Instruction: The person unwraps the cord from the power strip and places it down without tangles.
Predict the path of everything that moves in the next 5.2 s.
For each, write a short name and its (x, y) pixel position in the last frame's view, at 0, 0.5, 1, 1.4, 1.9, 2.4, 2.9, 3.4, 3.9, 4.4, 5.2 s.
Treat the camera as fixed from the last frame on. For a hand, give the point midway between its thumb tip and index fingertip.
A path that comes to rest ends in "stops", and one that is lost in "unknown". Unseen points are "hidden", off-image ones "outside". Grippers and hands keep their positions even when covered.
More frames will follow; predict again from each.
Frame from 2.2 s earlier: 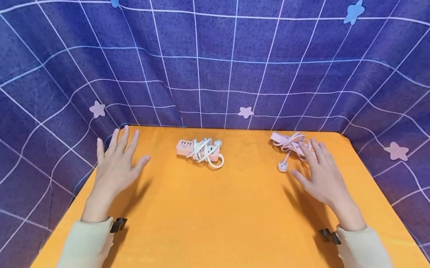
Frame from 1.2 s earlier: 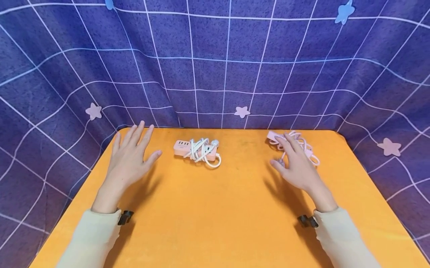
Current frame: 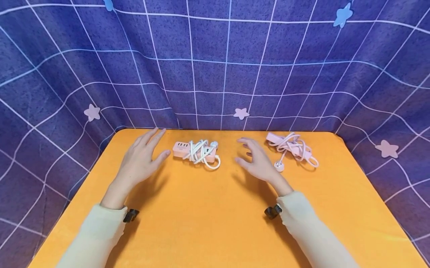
left hand: (163, 140) (169, 142) (169, 143) (169, 143) (169, 144) (168, 144) (169, 144) (173, 145) (180, 144) (191, 146) (204, 151)
right hand: (232, 150) (223, 152) (216, 155) (212, 155) (208, 155) (207, 156) stops

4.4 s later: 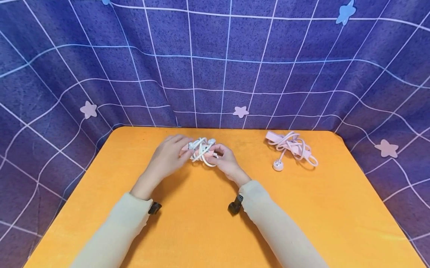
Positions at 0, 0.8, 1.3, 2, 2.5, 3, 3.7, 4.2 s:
pink power strip with white cord: (196, 150) (201, 151) (201, 151) (201, 151) (201, 150) (201, 147) (213, 138) (222, 127)
left hand: (190, 145) (203, 150) (201, 151) (194, 148) (192, 146) (187, 143) (192, 135) (199, 140)
right hand: (203, 155) (203, 155) (203, 155) (202, 153) (200, 153) (205, 150) (221, 142) (231, 133)

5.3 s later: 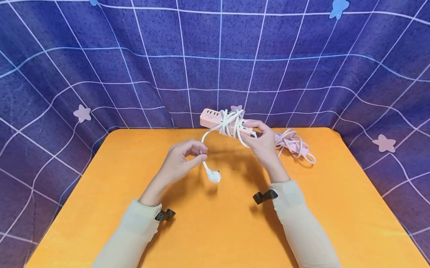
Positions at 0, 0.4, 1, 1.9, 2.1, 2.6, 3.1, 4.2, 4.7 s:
pink power strip with white cord: (227, 123) (230, 120) (230, 120) (226, 126) (226, 126) (224, 129) (224, 131) (225, 129) (227, 126)
left hand: (202, 154) (200, 149) (198, 146) (193, 147) (192, 147) (189, 145) (181, 138) (181, 133) (184, 138)

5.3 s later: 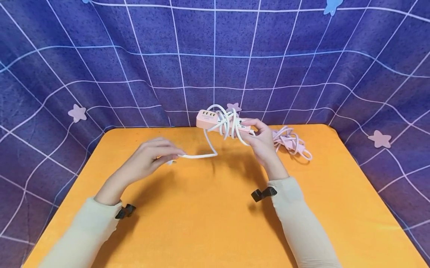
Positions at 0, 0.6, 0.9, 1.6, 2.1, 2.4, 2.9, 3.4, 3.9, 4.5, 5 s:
left hand: (175, 157) (166, 170) (167, 177) (171, 187) (185, 156) (193, 155) (203, 158) (200, 153) (193, 142) (186, 130) (179, 126)

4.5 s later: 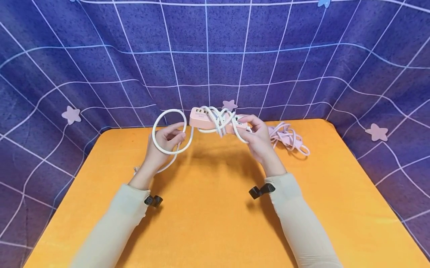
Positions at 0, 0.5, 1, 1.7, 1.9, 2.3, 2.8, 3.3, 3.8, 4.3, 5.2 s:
left hand: (181, 130) (173, 125) (169, 127) (144, 121) (143, 125) (142, 144) (135, 180) (121, 194) (117, 199) (133, 187) (174, 122)

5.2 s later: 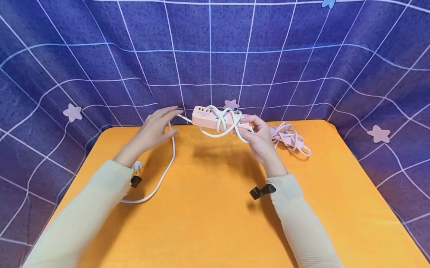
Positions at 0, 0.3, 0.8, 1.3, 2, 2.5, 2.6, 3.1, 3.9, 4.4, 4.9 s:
left hand: (176, 121) (182, 125) (184, 134) (184, 139) (185, 142) (185, 140) (185, 138) (184, 131) (184, 115) (185, 103) (187, 101)

